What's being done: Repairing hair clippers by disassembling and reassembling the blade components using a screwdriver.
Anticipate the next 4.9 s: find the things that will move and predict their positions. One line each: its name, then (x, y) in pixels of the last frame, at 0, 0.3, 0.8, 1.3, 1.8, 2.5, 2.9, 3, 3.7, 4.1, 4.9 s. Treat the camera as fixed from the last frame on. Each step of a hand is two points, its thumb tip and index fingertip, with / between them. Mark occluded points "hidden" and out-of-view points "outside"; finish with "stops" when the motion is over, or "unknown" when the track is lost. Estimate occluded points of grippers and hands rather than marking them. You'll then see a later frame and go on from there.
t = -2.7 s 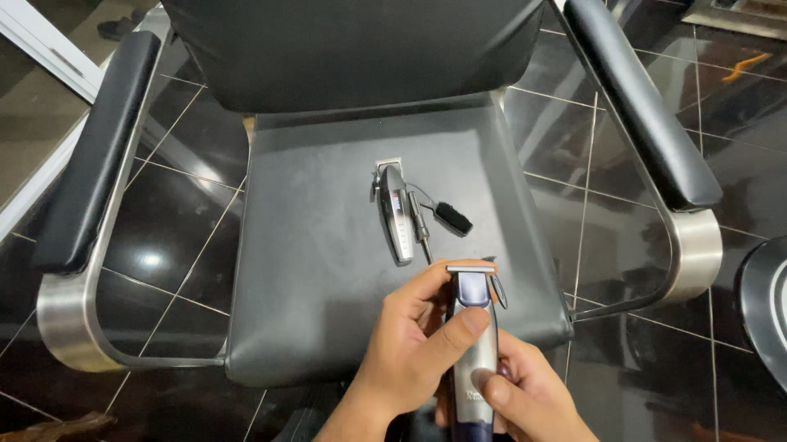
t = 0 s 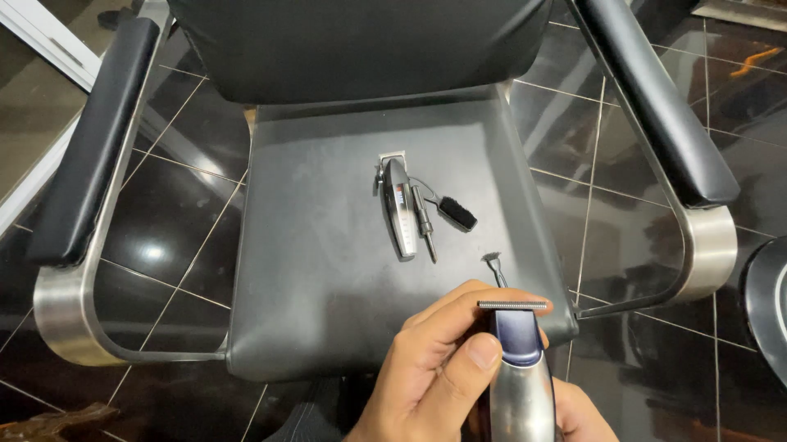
silver and blue hair trimmer: (521, 395) (510, 383) (505, 369) (492, 333) (484, 321) (483, 324) (482, 329) (482, 329) (486, 340) (505, 397) (514, 398)
red-handled screwdriver: hidden hidden hidden (516, 361) (511, 357) (511, 357) (513, 361) (513, 361) (518, 376) (574, 408) (584, 407)
left hand: (494, 340)/(538, 317) (484, 331)/(528, 307) (483, 319)/(519, 293) (476, 297)/(491, 261) (470, 281)/(474, 263) (464, 281)/(481, 265) (462, 284)/(491, 264) (462, 284)/(492, 265) (465, 292)/(492, 274) (481, 322)/(519, 328) (483, 321)/(530, 325)
right hand: (507, 423)/(488, 385) (513, 426)/(480, 378) (516, 409)/(463, 344) (460, 379)/(486, 302) (460, 360)/(489, 285) (454, 359)/(497, 283) (458, 355)/(504, 286) (457, 355)/(505, 288) (459, 374)/(508, 301) (534, 390)/(548, 338) (552, 392)/(564, 330)

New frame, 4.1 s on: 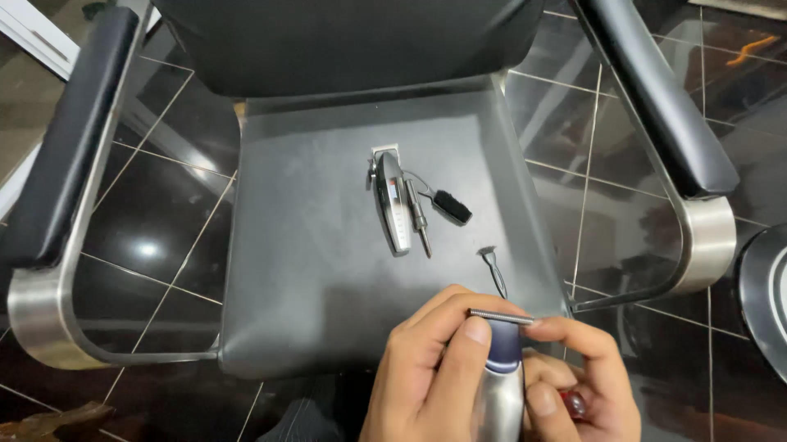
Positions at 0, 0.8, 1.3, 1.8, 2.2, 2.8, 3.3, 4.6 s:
silver and blue hair trimmer: (502, 395) (511, 397) (510, 398) (509, 396) (507, 394) (508, 389) (506, 390) (518, 394)
red-handled screwdriver: (572, 404) (582, 403) (584, 405) (584, 402) (582, 399) (596, 376) (595, 378) (602, 379)
left hand: (476, 320)/(516, 325) (479, 320)/(528, 322) (472, 322)/(526, 323) (470, 322)/(519, 322) (468, 323)/(502, 319) (487, 315)/(538, 312) (486, 314)/(542, 318) (499, 321)/(549, 327)
right hand: (531, 386)/(546, 332) (550, 388)/(562, 324) (551, 387)/(561, 328) (552, 383)/(561, 327) (550, 378)/(560, 326) (545, 346)/(560, 319) (543, 345)/(548, 324) (554, 339)/(556, 330)

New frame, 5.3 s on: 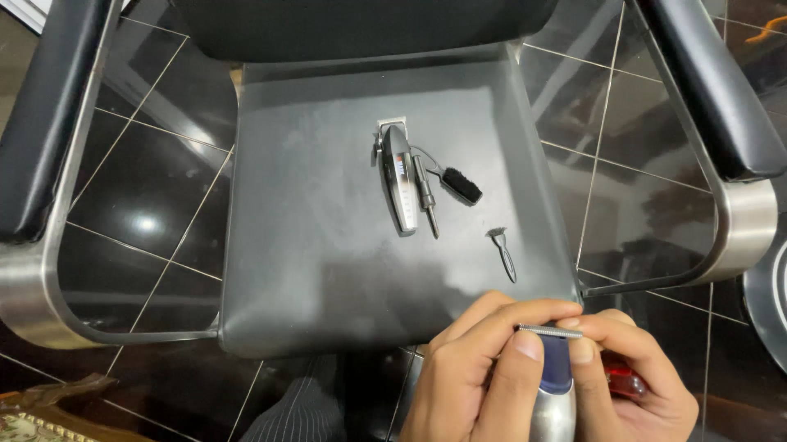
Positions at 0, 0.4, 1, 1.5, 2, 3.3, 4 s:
silver and blue hair trimmer: (553, 408) (554, 408) (552, 408) (547, 406) (553, 407) (540, 398) (542, 421)
red-handled screwdriver: (623, 382) (624, 382) (623, 381) (624, 380) (634, 377) (630, 378) (637, 403)
left hand: (531, 334)/(564, 312) (531, 335)/(563, 310) (529, 332)/(563, 311) (524, 333)/(564, 314) (535, 334)/(569, 313) (522, 336)/(550, 310) (542, 367)/(613, 323)
right hand: (572, 340)/(573, 329) (570, 338)/(572, 327) (570, 340)/(572, 326) (576, 342)/(569, 332) (578, 341)/(573, 335) (578, 336)/(580, 321) (583, 360)/(586, 345)

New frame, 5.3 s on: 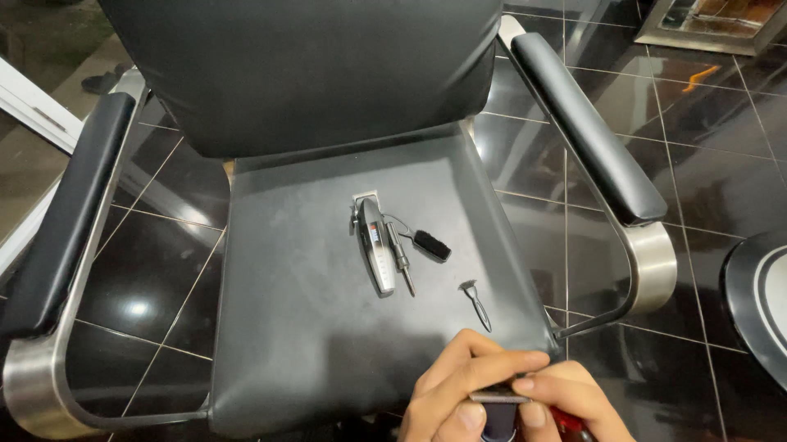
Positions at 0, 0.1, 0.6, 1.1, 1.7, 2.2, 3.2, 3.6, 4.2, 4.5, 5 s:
silver and blue hair trimmer: (499, 426) (491, 425) (460, 389) (454, 362) (458, 355) (459, 355) (420, 398) (421, 399) (419, 402) (418, 405) (418, 411)
red-handled screwdriver: (572, 427) (566, 417) (517, 383) (486, 376) (490, 377) (491, 374) hidden hidden hidden hidden hidden
left hand: (470, 397)/(534, 360) (461, 387)/(519, 347) (424, 328)/(478, 304) (422, 316)/(442, 283) (424, 315)/(447, 284) (425, 313)/(449, 285) (353, 293)/(344, 275) (361, 294)/(351, 278) (361, 297)/(351, 277) (366, 297)/(356, 278) (369, 298)/(360, 277)
right hand: (528, 396)/(527, 384) (521, 383)/(519, 363) (470, 410)/(504, 346) (443, 394)/(464, 321) (441, 386)/(459, 328) (441, 388)/(463, 323) (412, 429)/(414, 360) (410, 429)/(412, 362) (417, 435)/(415, 370) (418, 436)/(414, 375) outside/(411, 387)

